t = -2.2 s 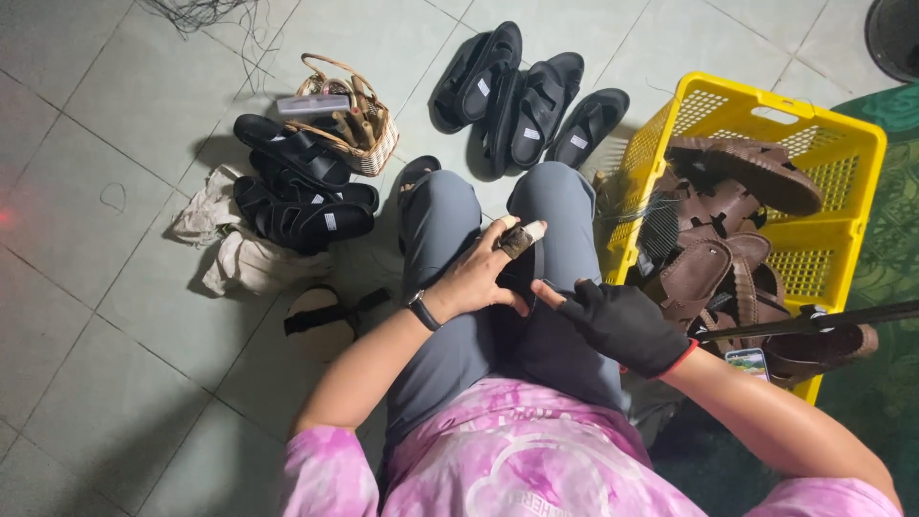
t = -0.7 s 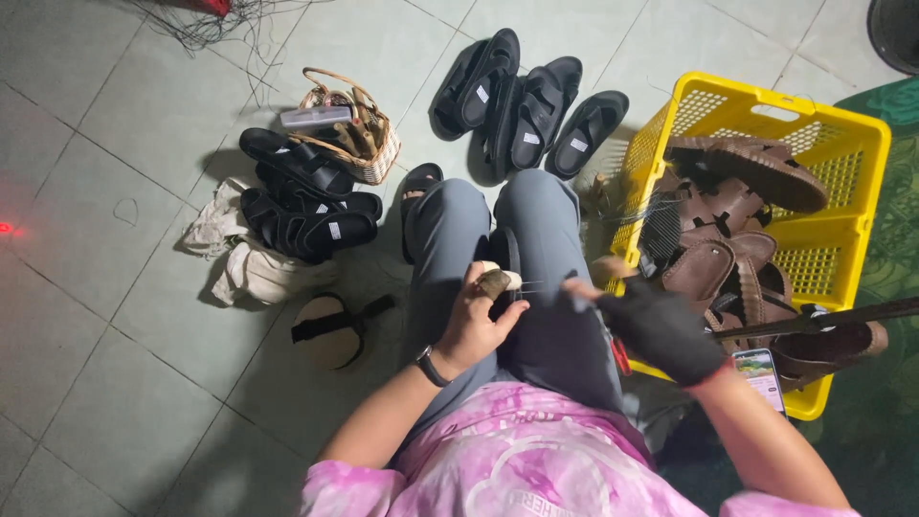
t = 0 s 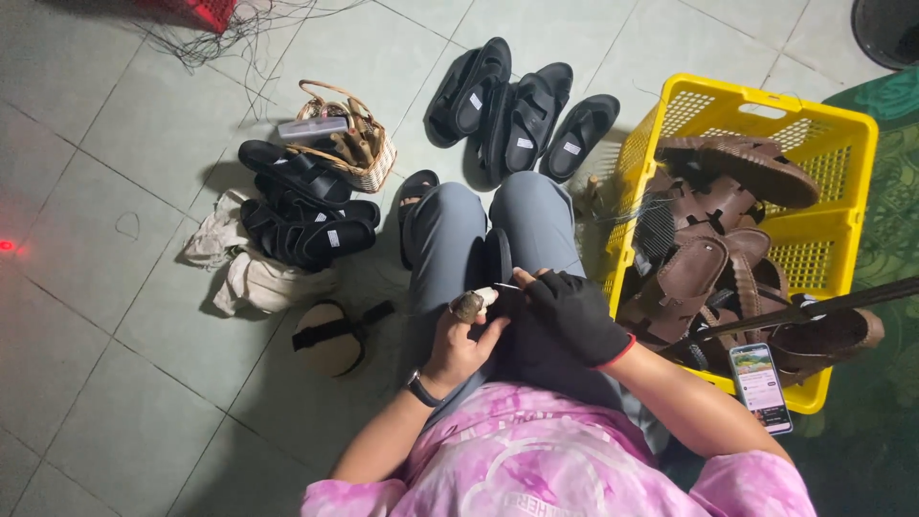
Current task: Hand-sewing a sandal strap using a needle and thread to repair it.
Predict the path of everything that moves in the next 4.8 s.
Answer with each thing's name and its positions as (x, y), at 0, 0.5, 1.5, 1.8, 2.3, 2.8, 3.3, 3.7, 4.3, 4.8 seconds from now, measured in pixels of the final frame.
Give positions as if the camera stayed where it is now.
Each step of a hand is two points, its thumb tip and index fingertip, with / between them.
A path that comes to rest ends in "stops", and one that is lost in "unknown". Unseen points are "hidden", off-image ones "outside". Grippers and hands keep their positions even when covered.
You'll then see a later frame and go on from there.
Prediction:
wooden-handled sewing awl: (517, 287) hidden hidden hidden hidden hidden hidden (548, 271) (540, 258) (568, 263)
red thread snips: (614, 353) (614, 353) (614, 353) (614, 353) (617, 334) (626, 331) (560, 303) (526, 292) (511, 294) hidden
length of sewing thread: hidden hidden (525, 307) (533, 301) (550, 299) (534, 294) (516, 296) (511, 297) (477, 291) (470, 296)
left hand: (513, 322)/(497, 294) (381, 275)/(375, 276) (497, 312)/(462, 299) (459, 290)/(437, 279) (530, 325)/(515, 275) (523, 296)/(502, 293) (492, 300)/(486, 297) (494, 303)/(492, 301) (465, 297)/(463, 285) (442, 297)/(438, 293)
right hand: (525, 298)/(518, 277) (516, 384)/(513, 363) (596, 354)/(579, 331) (603, 329)/(614, 301) (616, 359)/(629, 345) (622, 350)/(636, 343) (546, 329)/(540, 290) (518, 302)/(512, 269) (524, 298)/(519, 283) (489, 273)/(490, 254)

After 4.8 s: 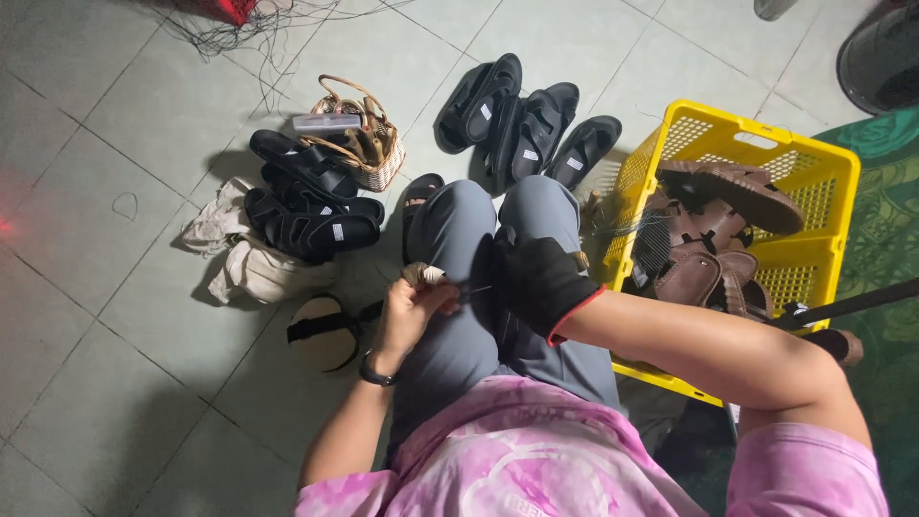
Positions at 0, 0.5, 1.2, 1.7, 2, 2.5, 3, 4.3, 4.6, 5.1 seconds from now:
black sandal: (498, 287) (498, 287) (498, 287) (498, 287) (498, 287) (500, 252) (503, 221) (515, 246) stops
wooden-handled sewing awl: (576, 261) (567, 244) hidden hidden hidden hidden hidden (566, 319) stops
red thread snips: hidden hidden (516, 226) (616, 328) (608, 335) (609, 334) hidden hidden hidden hidden
left hand: (451, 289)/(447, 284) (449, 287)/(441, 286) (343, 263)/(341, 268) (386, 276)/(373, 260) (488, 250)/(477, 223) (510, 255)/(505, 205) (532, 318)/(522, 295) (528, 339)/(507, 259) (528, 341)/(507, 263) (537, 342)/(512, 266)
right hand: (499, 267)/(500, 249) (486, 235)/(494, 242) (521, 247)/(511, 216) (610, 342)/(623, 324) (607, 351)/(614, 331) (610, 342)/(622, 341) (568, 265)/(560, 243) (560, 338)/(538, 307) (556, 337)/(535, 311) (566, 337)/(542, 314)

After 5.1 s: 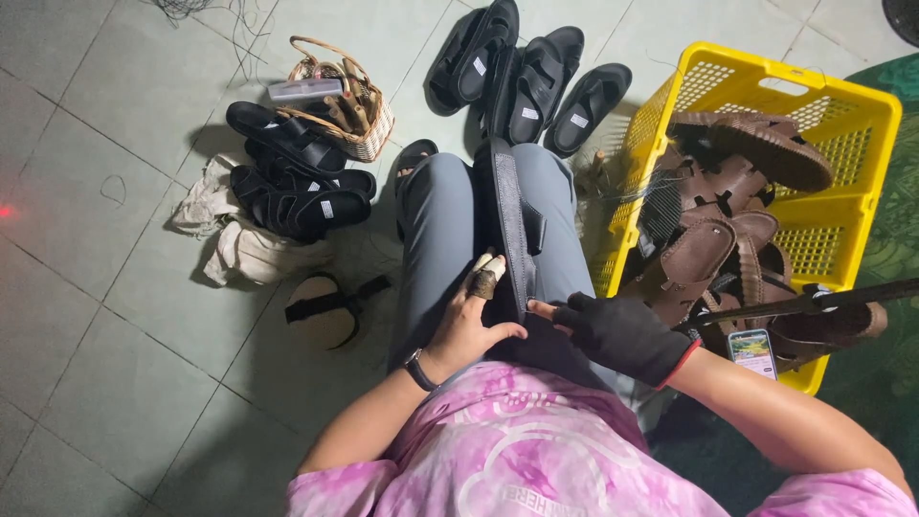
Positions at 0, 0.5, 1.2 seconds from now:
left hand: (532, 335)/(504, 255) (543, 335)/(511, 259) (451, 287)/(436, 260)
right hand: (561, 331)/(537, 307) (561, 331)/(540, 305) (630, 215)/(627, 207)

